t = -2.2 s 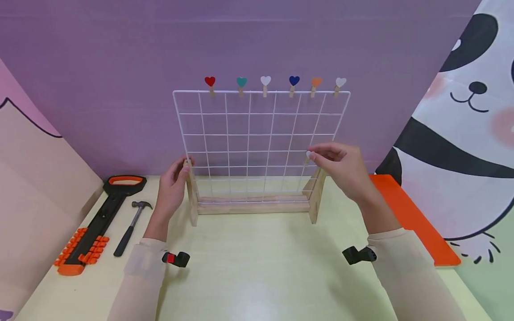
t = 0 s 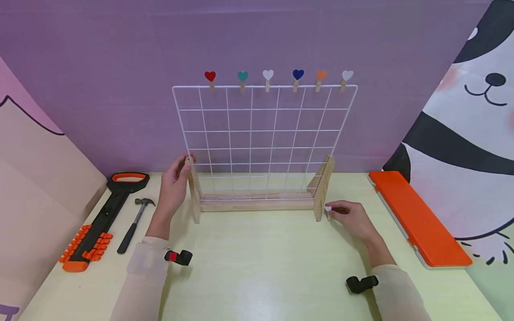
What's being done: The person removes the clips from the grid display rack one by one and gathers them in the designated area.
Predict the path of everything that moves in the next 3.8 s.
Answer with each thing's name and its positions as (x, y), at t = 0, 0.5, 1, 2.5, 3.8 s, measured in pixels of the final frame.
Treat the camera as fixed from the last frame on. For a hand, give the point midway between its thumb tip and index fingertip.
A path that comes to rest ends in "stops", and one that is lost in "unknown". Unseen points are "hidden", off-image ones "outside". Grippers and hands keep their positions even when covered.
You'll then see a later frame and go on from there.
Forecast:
right hand: (334, 207) (334, 207) (341, 196) (309, 129) (257, 63)

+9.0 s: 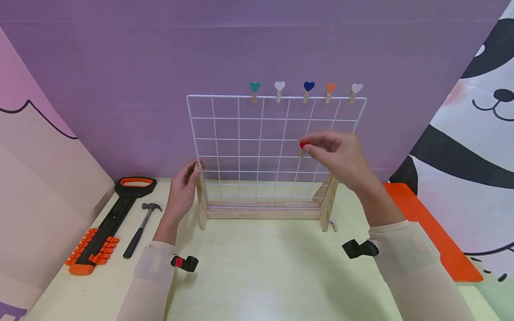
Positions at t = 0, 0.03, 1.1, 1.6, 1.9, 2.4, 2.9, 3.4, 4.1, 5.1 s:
red heart clip: (304, 147) (304, 148) (340, 181) (346, 198) (348, 203) (348, 211) (345, 221) stops
right hand: (310, 146) (312, 147) (345, 179) (352, 195) (354, 200) (353, 206) (350, 215) (347, 217) (347, 216) (350, 183)

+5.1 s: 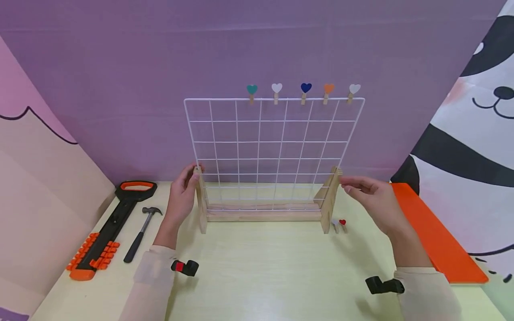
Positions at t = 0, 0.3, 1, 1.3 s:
right hand: (350, 184) (353, 166) (339, 120) (331, 99)

